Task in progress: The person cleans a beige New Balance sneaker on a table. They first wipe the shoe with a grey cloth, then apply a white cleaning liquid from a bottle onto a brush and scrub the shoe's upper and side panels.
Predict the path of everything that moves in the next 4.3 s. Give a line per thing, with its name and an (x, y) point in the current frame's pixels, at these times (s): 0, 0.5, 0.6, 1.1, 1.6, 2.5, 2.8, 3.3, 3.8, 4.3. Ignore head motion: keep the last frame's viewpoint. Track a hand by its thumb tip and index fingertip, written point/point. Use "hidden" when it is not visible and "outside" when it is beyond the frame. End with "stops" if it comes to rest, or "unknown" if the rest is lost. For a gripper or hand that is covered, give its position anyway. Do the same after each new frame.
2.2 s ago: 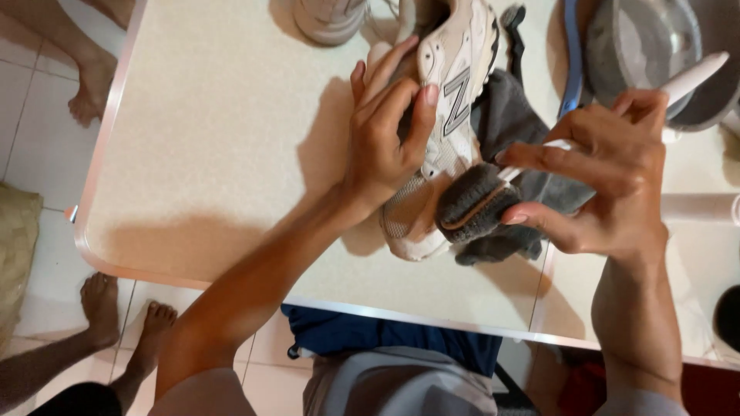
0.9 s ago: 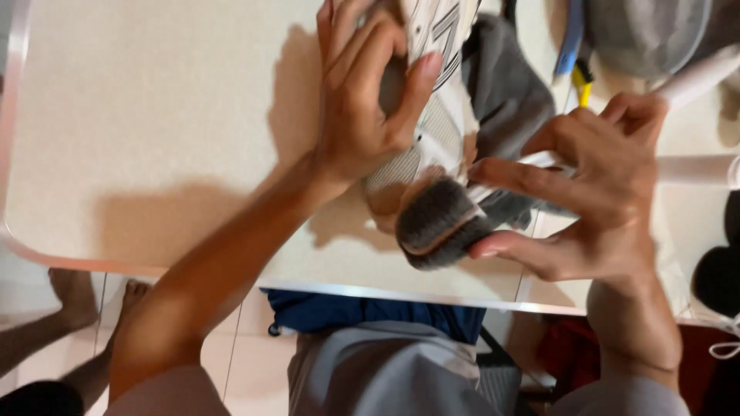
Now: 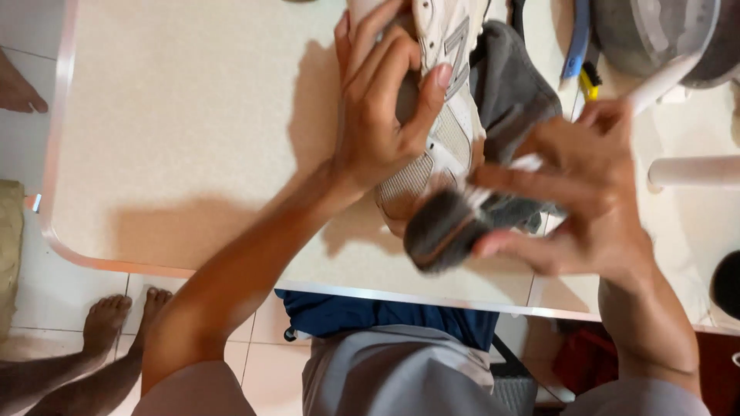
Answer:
beige New Balance sneaker: (439, 92) (433, 79) (435, 79) (433, 76) (438, 74) (438, 74) (434, 65) (437, 75) (434, 62) (439, 65)
white-handled brush with grey head: (543, 159) (566, 148) (541, 166) (529, 186) (520, 188) (587, 139) (600, 132) (590, 136) (591, 122) (548, 55)
left hand: (439, 59)/(412, 80) (431, 58)/(410, 78) (431, 59)/(409, 79) (430, 58)/(407, 79) (427, 59)/(406, 77) (421, 53)/(402, 72) (417, 49)/(400, 64) (420, 49)/(400, 68) (419, 44)/(399, 65) (439, 56)/(413, 73)
right hand: (485, 223)/(493, 162) (484, 234)/(498, 165) (454, 259)/(467, 188) (443, 274)/(457, 201) (452, 277)/(457, 208) (506, 231)/(510, 166) (520, 230)/(519, 165) (517, 221)/(515, 159) (502, 215)/(505, 153) (492, 161)/(480, 96)

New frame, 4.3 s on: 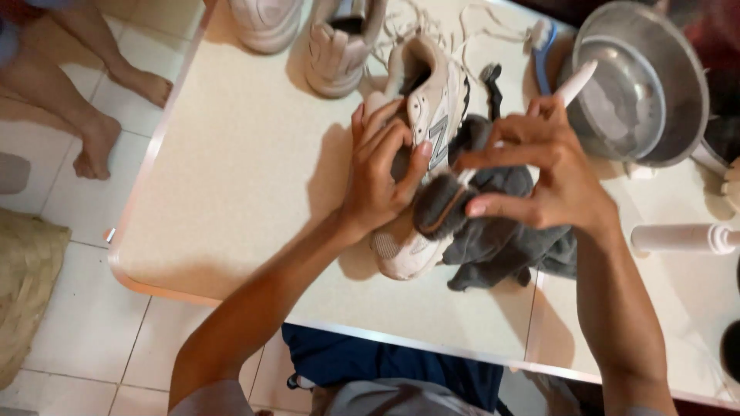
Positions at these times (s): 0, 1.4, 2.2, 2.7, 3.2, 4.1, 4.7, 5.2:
beige New Balance sneaker: (423, 156) (422, 161) (427, 165) (418, 191) (413, 155) (435, 167) (410, 167) (414, 162)
white-handled brush with grey head: (499, 150) (495, 203) (498, 183) (510, 238) (489, 237) (517, 243) (524, 180) (537, 202)
left hand: (422, 150)/(406, 161) (422, 152)/(404, 165) (420, 149)/(409, 168) (423, 155)/(417, 172) (416, 146)/(406, 161) (414, 143)/(404, 164) (414, 147)/(406, 163) (422, 151)/(416, 161)
right hand: (466, 223)/(456, 176) (457, 269)/(453, 216) (473, 257)/(455, 212) (471, 323)/(463, 257) (450, 319)/(445, 255) (472, 312)/(466, 251) (474, 242)/(477, 195) (475, 269)/(484, 212)

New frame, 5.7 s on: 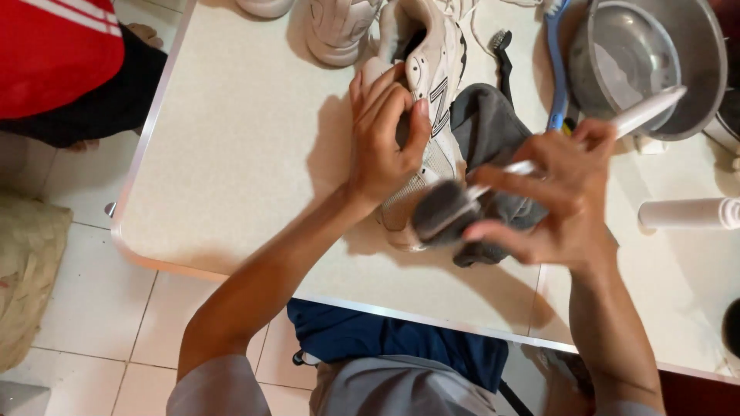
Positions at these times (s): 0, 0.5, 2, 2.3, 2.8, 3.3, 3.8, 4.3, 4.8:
beige New Balance sneaker: (425, 120) (433, 124) outside outside (739, 179) (715, 184) (695, 181) (688, 168) (676, 163)
white-handled brush with grey head: (538, 164) (562, 170) outside outside outside outside outside outside (701, 246)
left hand: (420, 103)/(410, 123) (415, 100)/(401, 124) outside/(715, 195) outside/(726, 189) outside/(706, 163) outside/(686, 164) (715, 153)/(674, 167) (701, 140)/(661, 155) (691, 135)/(652, 150)
right hand: (469, 235)/(479, 178) (499, 228)/(503, 173) (679, 390)/(699, 311) (657, 373)/(675, 295) (673, 354)/(671, 277) (658, 338)/(658, 254) (643, 328)/(656, 252) (650, 320)/(654, 244) (615, 320)/(614, 249)

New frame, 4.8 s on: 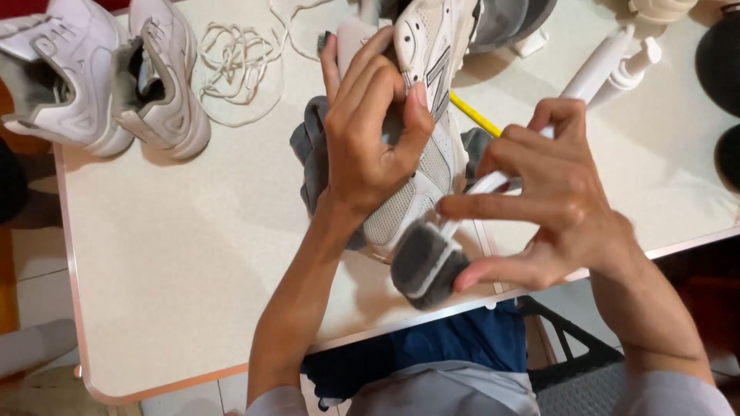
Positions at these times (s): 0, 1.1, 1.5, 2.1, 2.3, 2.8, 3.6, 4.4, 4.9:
beige New Balance sneaker: (425, 118) (270, 158) (255, 165) (249, 159) (251, 160) (261, 164) (255, 159) (245, 158) (249, 154)
white-handled brush with grey head: (506, 173) (340, 170) (340, 147) (324, 152) (333, 125) (339, 115) (333, 167) (351, 197) (369, 179)
left hand: (415, 89)/(401, 117) (262, 145)/(264, 165) (255, 146)/(261, 162) (255, 145)/(261, 164) (255, 149)/(261, 168) (258, 145)/(264, 165) (249, 146)/(256, 164) (224, 143)/(234, 163) (216, 145)/(231, 165)
right hand: (457, 288)/(443, 213) (331, 264)/(315, 211) (328, 239)/(319, 181) (324, 243)/(307, 196) (332, 213)/(318, 160) (328, 200)/(318, 146) (323, 255)/(312, 200) (333, 287)/(320, 234) (348, 259)/(337, 206)

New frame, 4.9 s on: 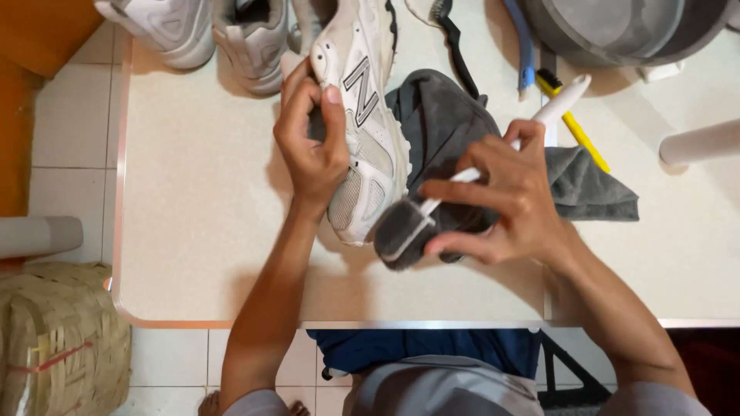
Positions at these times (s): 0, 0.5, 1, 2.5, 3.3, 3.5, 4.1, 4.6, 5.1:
beige New Balance sneaker: (358, 110) (369, 109) (372, 111) (368, 110) (375, 109) (376, 106) (329, 105) (370, 107) (374, 109)
white-handled brush with grey head: (476, 173) (491, 165) (479, 169) (478, 173) (485, 170) (488, 169) (483, 180) (477, 164) (488, 156)
left hand: (330, 91)/(333, 116) (338, 95)/(335, 121) (340, 97)/(333, 130) (337, 95)/(335, 124) (347, 97)/(342, 124) (348, 96)/(340, 126) (300, 107)/(298, 145) (342, 97)/(338, 124) (350, 100)/(346, 125)
right hand: (430, 251)/(428, 191) (427, 239)/(432, 181) (429, 249)/(425, 190) (427, 261)/(423, 195) (430, 242)/(429, 188) (431, 243)/(430, 189) (447, 266)/(441, 202) (425, 245)/(419, 186) (445, 229)/(438, 172)

